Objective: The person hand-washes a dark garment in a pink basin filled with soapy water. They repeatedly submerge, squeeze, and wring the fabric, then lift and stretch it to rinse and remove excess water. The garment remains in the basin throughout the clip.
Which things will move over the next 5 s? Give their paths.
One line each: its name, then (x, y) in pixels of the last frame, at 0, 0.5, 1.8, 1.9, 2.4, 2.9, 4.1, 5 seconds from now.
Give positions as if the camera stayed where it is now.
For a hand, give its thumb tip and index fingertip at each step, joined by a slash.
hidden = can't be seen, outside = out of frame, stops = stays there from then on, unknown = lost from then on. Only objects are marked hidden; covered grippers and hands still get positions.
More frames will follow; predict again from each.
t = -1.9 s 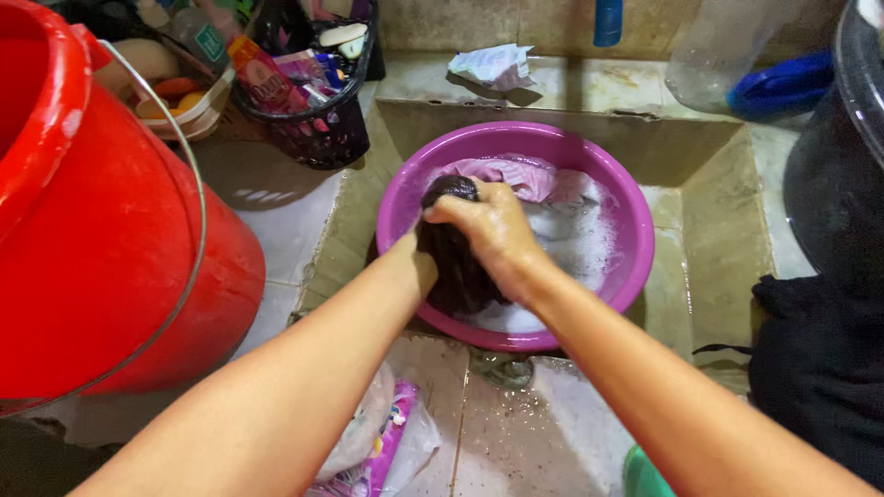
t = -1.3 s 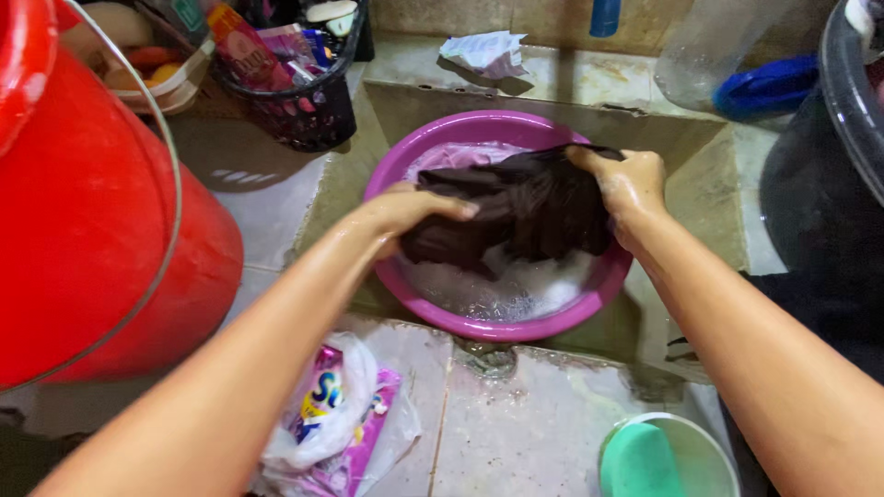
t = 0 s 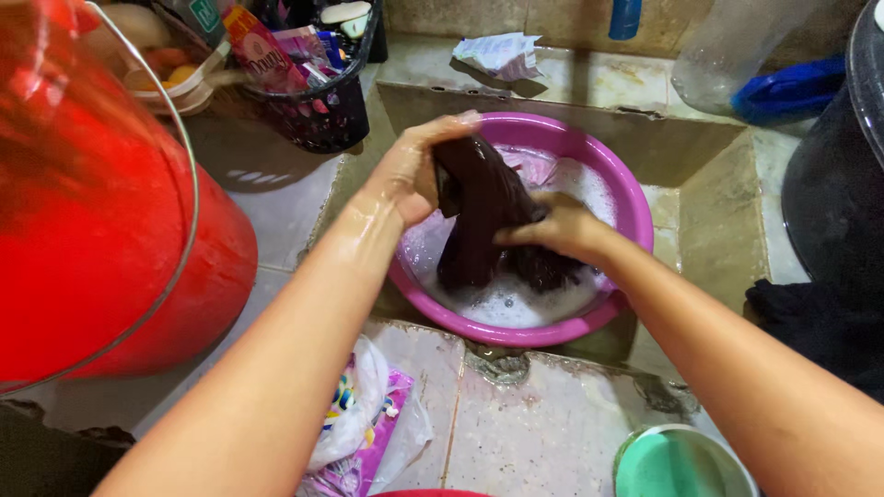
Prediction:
dark brown garment: (490, 214) (499, 230) (458, 232) (470, 222) (503, 247) (511, 252) (525, 249) (500, 231)
left hand: (466, 122)/(477, 129) (494, 171)/(514, 172) (456, 179)/(475, 177) (474, 176)/(491, 179) (461, 208)/(467, 216) (485, 235)/(495, 213) (508, 205)/(505, 218) (500, 266)/(461, 227)
right hand: (502, 243)/(497, 217) (457, 163)/(480, 165) (418, 208)/(434, 208) (436, 181)/(448, 170) (537, 196)/(561, 174) (475, 271)/(511, 235) (525, 181)/(508, 202) (495, 274)/(528, 201)

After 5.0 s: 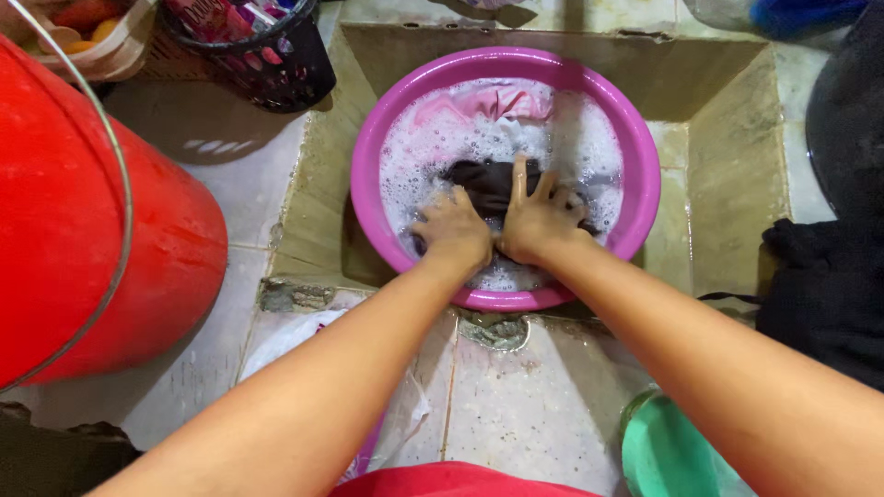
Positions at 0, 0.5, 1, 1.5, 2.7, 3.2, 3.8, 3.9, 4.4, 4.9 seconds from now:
dark brown garment: (495, 193) (493, 230) (502, 195) (483, 208) (489, 200) (485, 184) (522, 202) (526, 194) (503, 191) (476, 174)
left hand: (496, 232)/(453, 191) (450, 220)/(444, 216) (470, 151)/(459, 146) (474, 118)/(517, 117) (464, 240)/(461, 234) (466, 174)/(481, 155) (497, 111)/(531, 116) (498, 105)/(532, 122) (493, 144)/(494, 135) (444, 70)/(469, 78)
right hand: (491, 242)/(525, 158) (502, 236)/(509, 184) (527, 200)/(519, 142) (412, 157)/(441, 159) (498, 247)/(491, 225) (514, 200)/(497, 154) (469, 71)/(491, 87) (512, 78)/(530, 96) (500, 159)/(498, 117) (438, 127)/(440, 112)

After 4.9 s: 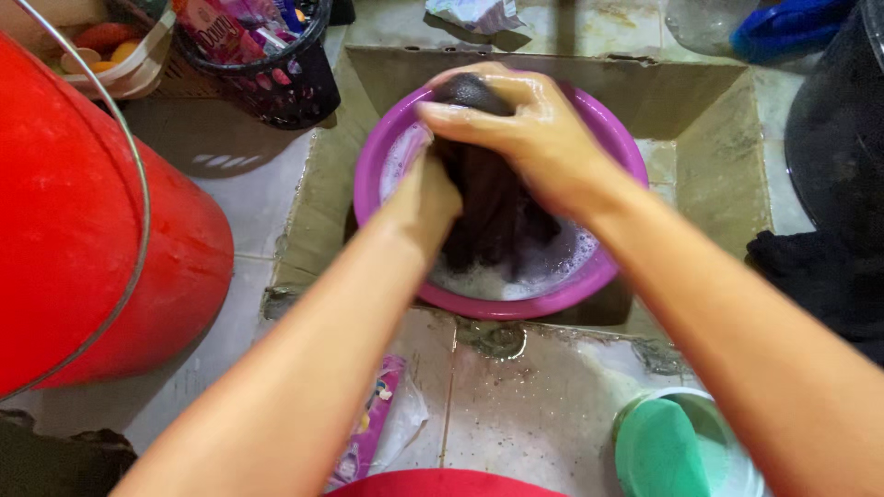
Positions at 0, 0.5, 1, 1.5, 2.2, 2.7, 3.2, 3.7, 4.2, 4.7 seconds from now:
dark brown garment: (483, 179) (538, 193) (502, 195) (480, 183) (497, 224) (486, 241) (488, 214) (493, 202) (524, 214) (485, 200)
left hand: (454, 84)/(477, 91) (498, 134)/(515, 146) (484, 155)/(482, 147) (439, 108)/(482, 111) (471, 147)/(470, 166) (463, 246)/(470, 239) (445, 173)/(460, 171) (491, 127)/(516, 124) (534, 158)/(520, 183) (465, 115)/(498, 133)
right hand: (451, 134)/(452, 121) (554, 94)/(570, 122) (529, 182)/(506, 150) (450, 127)/(440, 111) (515, 171)/(554, 142) (489, 268)/(518, 206) (532, 252)/(548, 198) (423, 140)/(448, 144) (514, 106)/(538, 118) (525, 133)/(509, 148)

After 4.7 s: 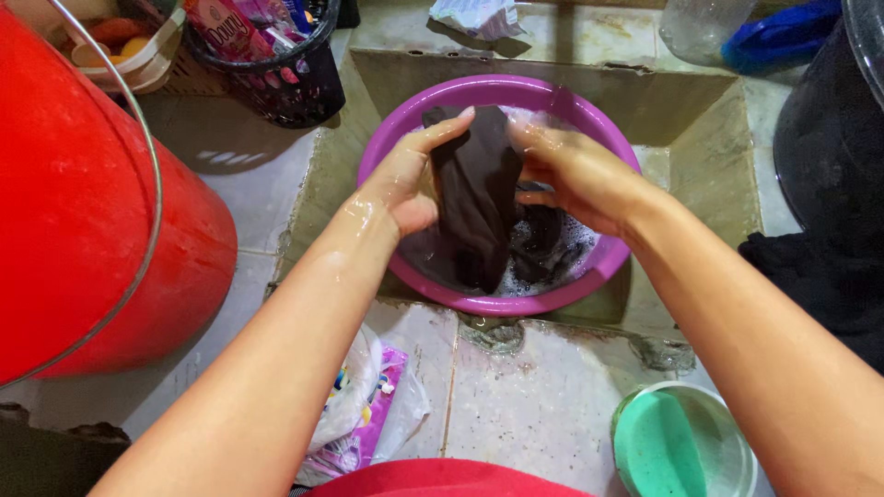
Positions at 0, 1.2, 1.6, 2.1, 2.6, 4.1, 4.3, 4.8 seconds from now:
dark brown garment: (483, 196) (485, 211) (495, 171) (484, 201) (478, 194) (488, 188) (481, 190) (500, 194)
left hand: (465, 113)/(496, 131) (426, 149)/(463, 160) (405, 129)/(455, 133) (451, 188)/(474, 173) (407, 199)/(443, 183) (496, 182)/(503, 190) (515, 173)/(523, 181) (427, 114)/(440, 126)
right hand: (523, 132)/(506, 146) (535, 176)/(540, 180) (610, 51)/(600, 67) (495, 190)/(478, 194) (554, 142)/(554, 145) (481, 139)/(476, 133) (421, 117)/(443, 130) (617, 112)/(629, 147)

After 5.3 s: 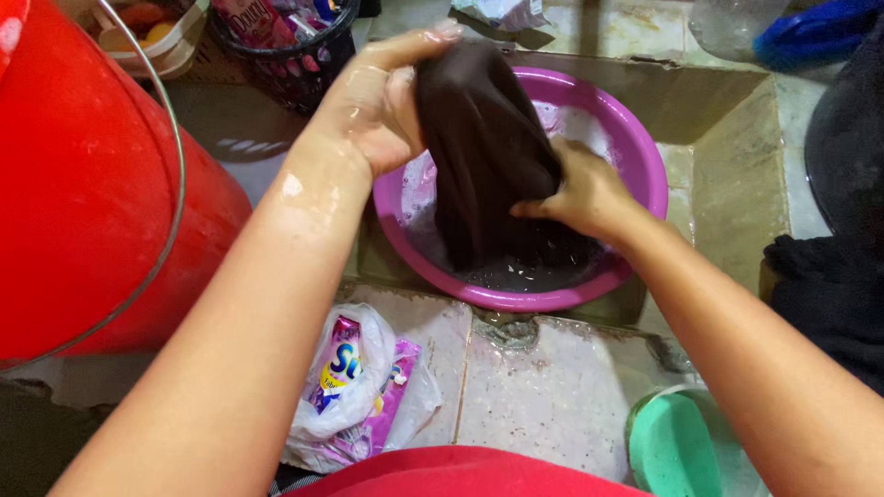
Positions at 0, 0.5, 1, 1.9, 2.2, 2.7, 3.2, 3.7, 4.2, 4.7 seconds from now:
dark brown garment: (490, 159) (509, 206) (510, 188) (460, 154) (512, 176) (502, 165) (485, 178) (499, 191) (487, 169) (459, 199)
left hand: (437, 23)/(459, 48) (496, 147)/(518, 137) (419, 107)/(417, 127) (490, 132)/(519, 148) (439, 107)/(444, 141) (382, 87)/(362, 136) (375, 114)/(410, 152) (500, 174)/(515, 206) (417, 116)/(456, 135) (452, 184)/(454, 191)
right hand: (519, 213)/(544, 150) (426, 139)/(452, 144) (570, 133)/(572, 146) (463, 138)/(466, 135) (552, 128)/(568, 128) (624, 131)/(623, 126) (614, 115)/(603, 125) (548, 185)/(558, 197) (633, 89)/(630, 97) (536, 200)/(531, 209)

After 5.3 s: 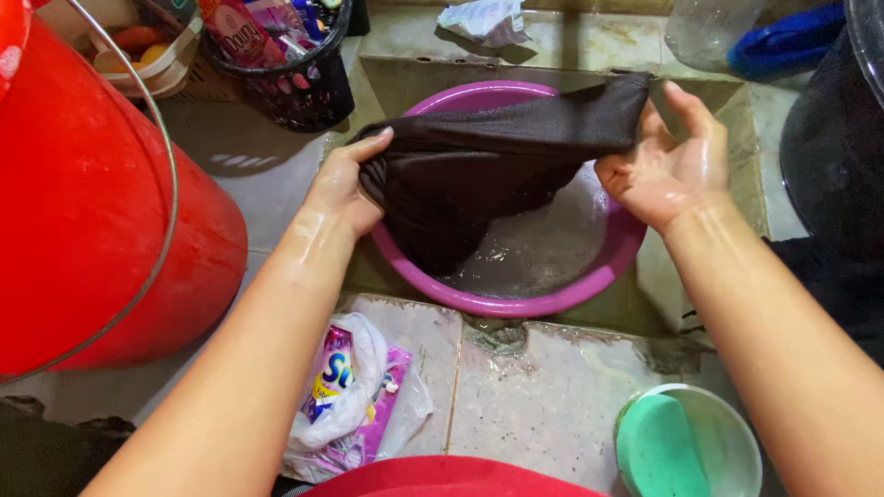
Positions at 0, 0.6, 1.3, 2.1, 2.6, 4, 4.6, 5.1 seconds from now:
dark brown garment: (483, 163) (499, 182) (479, 201) (487, 183) (468, 170) (500, 189) (498, 193) (485, 174)
left hand: (398, 126)/(423, 129) (468, 120)/(495, 131) (471, 193)/(489, 178) (501, 170)/(470, 174) (492, 215)/(486, 213) (497, 123)/(515, 149) (464, 198)/(471, 149) (436, 51)/(461, 58)
right hand: (673, 83)/(639, 85) (583, 134)/(560, 142) (581, 162)/(570, 157) (507, 183)/(530, 129) (501, 218)/(524, 172) (545, 112)/(561, 126) (508, 188)/(530, 148) (512, 156)/(542, 147)

